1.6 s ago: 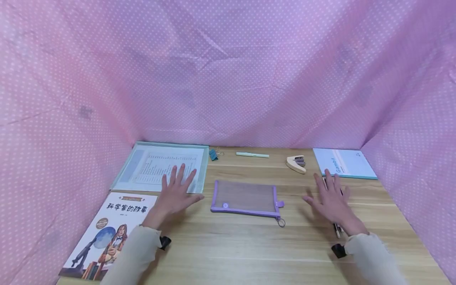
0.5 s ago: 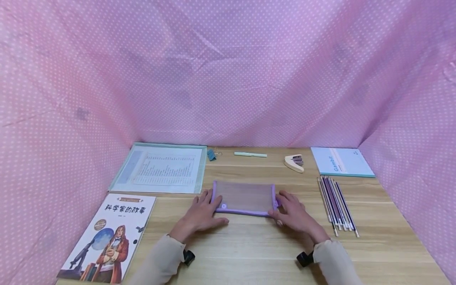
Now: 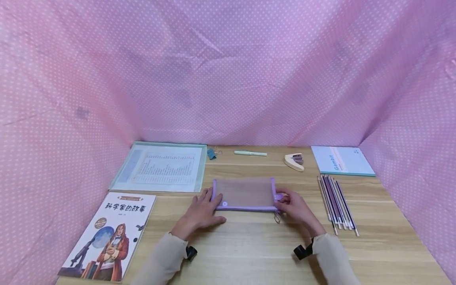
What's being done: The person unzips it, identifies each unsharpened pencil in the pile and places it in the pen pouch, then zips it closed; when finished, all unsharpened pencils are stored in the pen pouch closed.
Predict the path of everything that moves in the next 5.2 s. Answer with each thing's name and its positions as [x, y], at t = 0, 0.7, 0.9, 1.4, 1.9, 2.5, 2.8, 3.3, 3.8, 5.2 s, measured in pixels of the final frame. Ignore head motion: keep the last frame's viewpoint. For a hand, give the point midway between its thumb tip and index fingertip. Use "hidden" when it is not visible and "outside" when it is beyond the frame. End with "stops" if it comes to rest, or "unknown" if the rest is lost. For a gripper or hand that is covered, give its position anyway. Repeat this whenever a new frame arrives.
purple mesh pen pouch: [244, 194] [244, 194] [244, 194] [244, 193] [245, 193] [245, 193] [245, 194] [244, 195] [245, 195] [230, 202]
left hand: [221, 208] [273, 227] [281, 230] [273, 220] [261, 215] [214, 210] [199, 212] [210, 204] [230, 210] [236, 212]
right hand: [274, 200] [275, 198] [275, 199] [276, 199] [276, 199] [276, 199] [276, 200] [276, 200] [276, 200] [343, 190]

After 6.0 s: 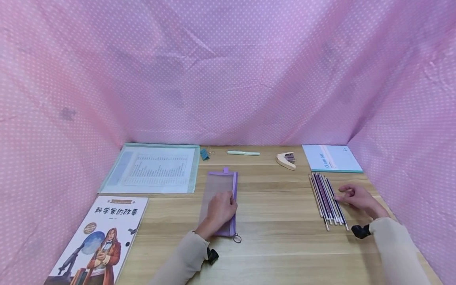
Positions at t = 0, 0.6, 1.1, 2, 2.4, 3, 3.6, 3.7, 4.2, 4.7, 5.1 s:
dark unsharpened pencil: [337, 203] [353, 203] [316, 204] [248, 207] [237, 212] hidden hidden hidden hidden hidden hidden
olive gold sharpened pencil: hidden hidden hidden hidden hidden hidden hidden hidden [337, 199] [349, 199] [355, 198]
right hand: [340, 196] [350, 199] unknown

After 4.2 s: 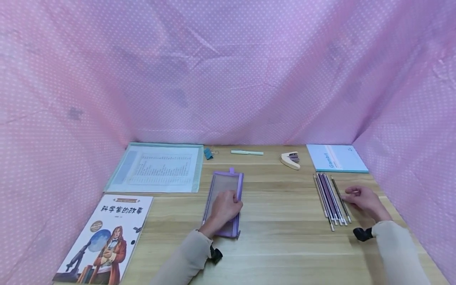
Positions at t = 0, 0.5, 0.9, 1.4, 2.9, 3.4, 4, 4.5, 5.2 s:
olive gold sharpened pencil: [341, 199] [354, 200] [360, 199] stops
gold unsharpened pencil: hidden hidden hidden hidden [337, 193] [276, 207] [247, 207] [239, 211] hidden
right hand: [347, 196] [358, 197] [363, 199] [351, 191] [336, 190] [272, 201] [242, 199] [237, 197] [238, 199]

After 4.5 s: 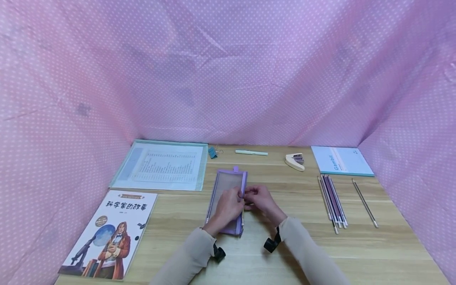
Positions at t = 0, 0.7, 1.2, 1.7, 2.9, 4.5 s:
right hand: [241, 197] [242, 199] [246, 195] [249, 193] [344, 196] [355, 201]

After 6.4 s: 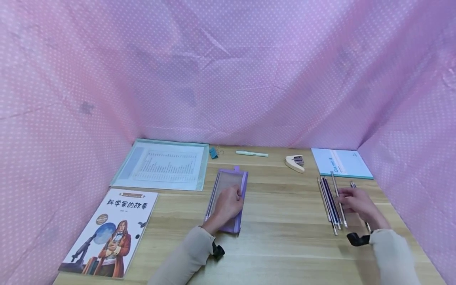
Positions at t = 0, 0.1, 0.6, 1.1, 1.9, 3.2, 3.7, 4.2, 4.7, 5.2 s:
brown unsharpened pencil: hidden [327, 201] [260, 210] [243, 208] hidden hidden hidden hidden hidden hidden
blue unsharpened pencil: hidden hidden hidden hidden hidden [331, 203] [331, 203] [339, 203] [341, 203] [299, 206]

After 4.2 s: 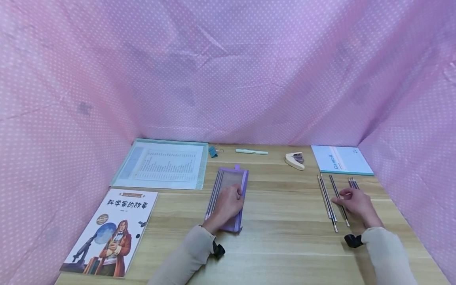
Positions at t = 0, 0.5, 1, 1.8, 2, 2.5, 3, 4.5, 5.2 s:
blue unsharpened pencil: [339, 200] [341, 200] [298, 204] [247, 204] [243, 206] hidden hidden hidden hidden
right hand: [340, 199] [340, 198] [294, 202] [242, 196] [240, 196] [248, 194] [316, 189] unknown

